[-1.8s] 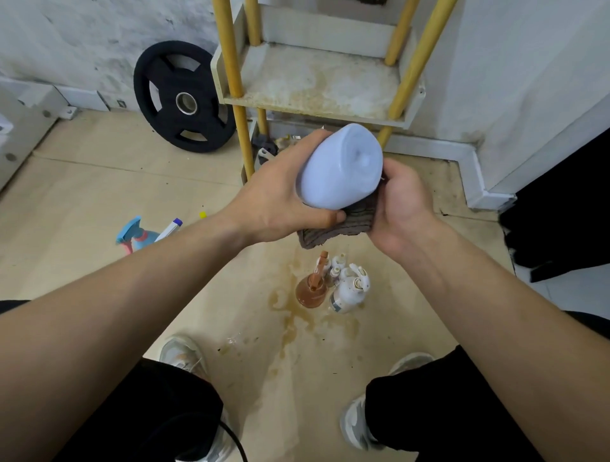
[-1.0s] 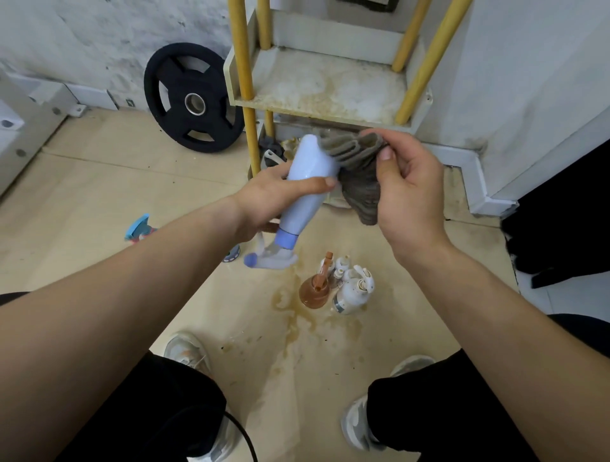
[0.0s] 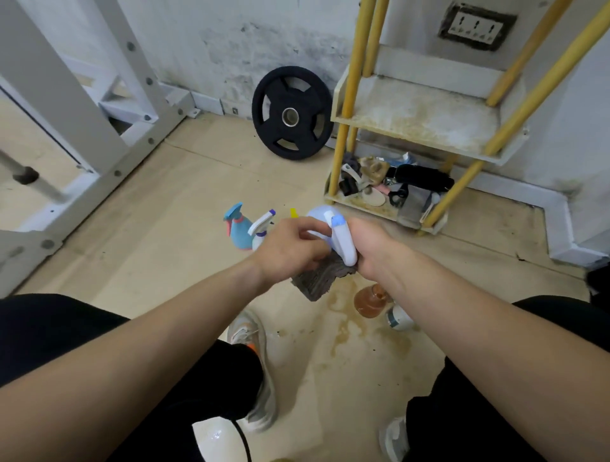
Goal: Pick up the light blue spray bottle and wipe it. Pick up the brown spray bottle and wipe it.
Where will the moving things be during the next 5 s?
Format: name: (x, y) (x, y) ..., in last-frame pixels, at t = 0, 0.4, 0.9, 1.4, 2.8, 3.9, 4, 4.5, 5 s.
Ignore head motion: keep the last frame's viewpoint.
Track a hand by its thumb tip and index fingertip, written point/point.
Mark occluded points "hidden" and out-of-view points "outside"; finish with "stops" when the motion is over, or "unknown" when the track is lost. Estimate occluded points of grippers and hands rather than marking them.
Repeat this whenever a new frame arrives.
light blue spray bottle: (330, 229) (276, 257) (244, 247) (235, 238) (274, 215) stops
brown translucent spray bottle: (372, 300) (372, 300) (372, 300) (372, 300) (372, 300) (381, 282) (383, 269) (393, 221) (389, 223)
grey striped cloth: (322, 276) (288, 300) (280, 287) (279, 287) (398, 336) (409, 322) (418, 301) (460, 169) (429, 155)
left hand: (327, 251)/(333, 241) (291, 257)/(290, 264) (245, 255)/(242, 253) (229, 232)/(233, 236) (392, 308)/(394, 304) (379, 271)/(383, 262) (378, 255)/(384, 247) (404, 185)/(405, 176) (413, 181)/(413, 181)
right hand: (324, 227)/(320, 234) (285, 267)/(286, 273) (283, 276)/(282, 275) (285, 276)/(281, 274) (394, 335)/(395, 325) (408, 314)/(409, 308) (421, 295)/(421, 289) (472, 157)/(459, 152) (452, 154)/(429, 152)

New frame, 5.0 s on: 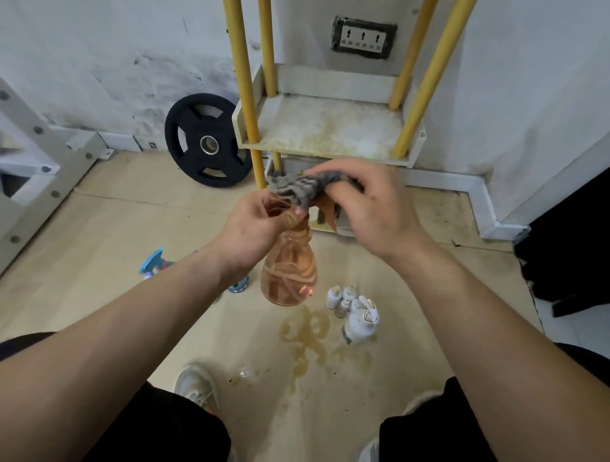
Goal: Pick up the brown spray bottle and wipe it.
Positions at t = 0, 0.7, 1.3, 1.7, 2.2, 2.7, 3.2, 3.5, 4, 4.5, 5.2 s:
brown translucent spray bottle: (290, 262) (288, 275) (299, 261) (290, 258) (293, 267) (310, 259) (302, 252) (292, 254) (284, 253) (300, 251) (290, 256)
grey striped cloth: (307, 187) (298, 203) (337, 191) (322, 162) (342, 191) (360, 177) (348, 169) (325, 192) (352, 181) (331, 197) (317, 208)
left hand: (305, 213)/(309, 211) (309, 224)/(313, 216) (310, 209)/(315, 200) (317, 203)/(317, 198) (328, 213)/(331, 204) (335, 249)/(330, 227) (332, 247)/(327, 232) (328, 241)/(312, 228) (317, 241)/(310, 226) (320, 234)/(322, 220) (316, 232)/(317, 220)
right hand: (329, 183)/(307, 184) (312, 205)/(300, 197) (354, 174)/(337, 180) (338, 170)/(322, 162) (332, 177)/(336, 185) (349, 167)/(348, 176) (347, 168)/(345, 173) (336, 206)/(325, 171) (362, 187)/(350, 176) (326, 217)/(327, 185) (326, 224)/(316, 194)

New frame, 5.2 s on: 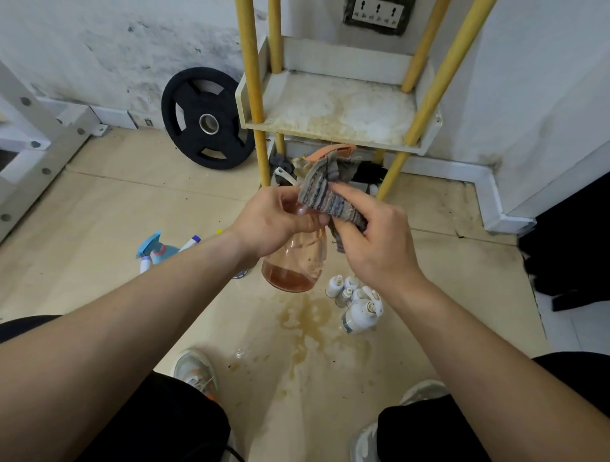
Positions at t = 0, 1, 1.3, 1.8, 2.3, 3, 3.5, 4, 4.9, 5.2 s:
brown translucent spray bottle: (296, 246) (327, 213) (332, 202) (320, 200) (332, 196) (322, 198) (318, 201) (308, 209) (317, 208) (325, 195)
grey striped cloth: (329, 195) (361, 199) (364, 193) (340, 171) (375, 173) (350, 177) (358, 175) (324, 179) (330, 171) (366, 169)
left hand: (326, 221)/(328, 209) (319, 210)/(328, 185) (332, 179)/(333, 194) (326, 167)/(334, 192) (318, 177)/(331, 181) (313, 164)/(319, 179) (298, 168)/(311, 176) (295, 178)/(321, 188) (322, 170)/(314, 167) (294, 174)/(314, 173)
right hand: (338, 213)/(328, 181) (360, 196)/(331, 197) (362, 185)/(325, 191) (339, 193)/(345, 149) (369, 179)/(350, 176) (346, 198)/(332, 183) (344, 197)/(330, 186) (321, 207)/(324, 167) (334, 192)/(329, 160) (361, 190)/(345, 180)

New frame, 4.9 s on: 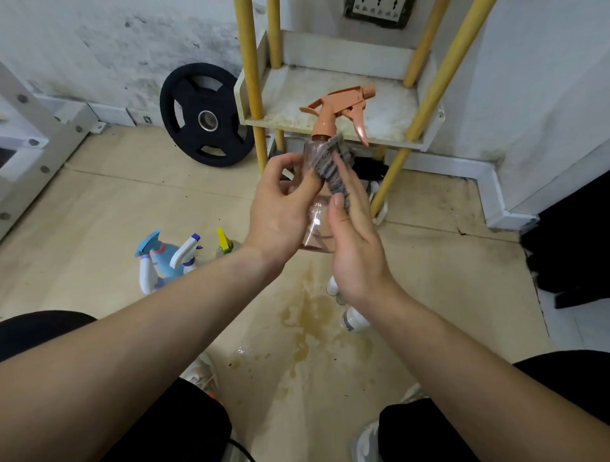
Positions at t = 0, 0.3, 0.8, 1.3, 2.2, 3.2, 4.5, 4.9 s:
brown translucent spray bottle: (317, 205) (325, 192) (322, 195) (305, 181) (318, 195) (340, 202) (298, 187) (322, 208)
grey striped cloth: (331, 167) (368, 165) (354, 171) (307, 181) (353, 193) (382, 180) (301, 194) (340, 173)
left hand: (323, 166)/(314, 163) (294, 171)/(314, 169) (287, 166)/(312, 177) (284, 142)/(320, 170) (291, 164)/(310, 174) (322, 168)/(327, 191) (293, 162)/(300, 176) (319, 179)/(312, 186)
right hand: (335, 189)/(330, 156) (362, 187)/(346, 176) (346, 184)/(342, 153) (310, 218)/(302, 176) (345, 210)/(347, 176) (363, 190)/(353, 183) (310, 231)/(297, 194) (334, 196)/(334, 160)

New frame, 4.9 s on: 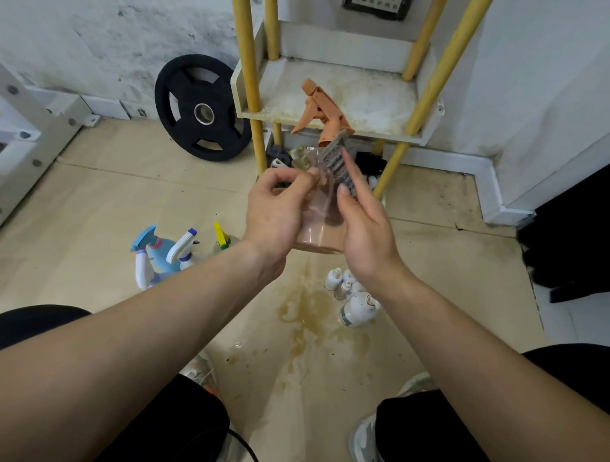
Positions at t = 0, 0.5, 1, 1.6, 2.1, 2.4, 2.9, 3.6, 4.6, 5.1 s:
brown translucent spray bottle: (321, 202) (310, 195) (349, 194) (333, 190) (318, 214) (335, 214) (338, 224) (357, 212) (333, 210) (320, 188)
grey striped cloth: (339, 167) (333, 188) (359, 239) (368, 158) (333, 164) (374, 172) (370, 180) (388, 177) (340, 173) (367, 181)
left hand: (318, 172)/(311, 180) (290, 168)/(303, 172) (331, 231)/(334, 152) (357, 219)/(337, 163) (344, 200)/(330, 175) (337, 230)/(332, 189) (321, 236)/(334, 217) (352, 243)/(349, 157) (339, 239)/(316, 162) (340, 196)/(319, 180)
right hand: (333, 190)/(333, 153) (331, 200)/(322, 165) (386, 182)/(355, 188) (378, 171)/(362, 151) (354, 188)/(336, 159) (375, 183)/(374, 148) (370, 189)/(369, 158) (383, 191)/(372, 183) (349, 185)/(328, 159) (379, 173)/(347, 160)

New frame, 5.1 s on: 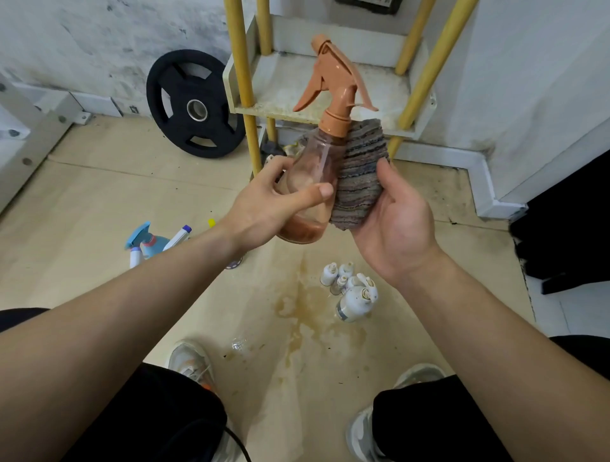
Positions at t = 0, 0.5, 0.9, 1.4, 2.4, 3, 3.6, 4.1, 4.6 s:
brown translucent spray bottle: (313, 181) (327, 204) (325, 210) (336, 213) (342, 208) (342, 202) (348, 201) (342, 201) (318, 184)
grey striped cloth: (359, 173) (375, 182) (367, 188) (369, 179) (385, 169) (379, 172) (387, 166) (374, 173) (388, 167)
left hand: (332, 189)/(312, 173) (347, 212)/(330, 206) (342, 216)/(336, 217) (351, 213)/(340, 215) (334, 254)/(337, 230) (357, 242)/(339, 212) (326, 184)/(343, 213) (369, 240)/(341, 205) (344, 228)/(302, 189)
right hand: (371, 165)/(340, 153) (387, 153)/(363, 148) (366, 168)/(351, 141) (365, 159)/(351, 146) (377, 160)/(367, 131) (369, 154)/(360, 141) (383, 148)/(375, 133) (361, 145)/(360, 132) (409, 148)/(397, 144)

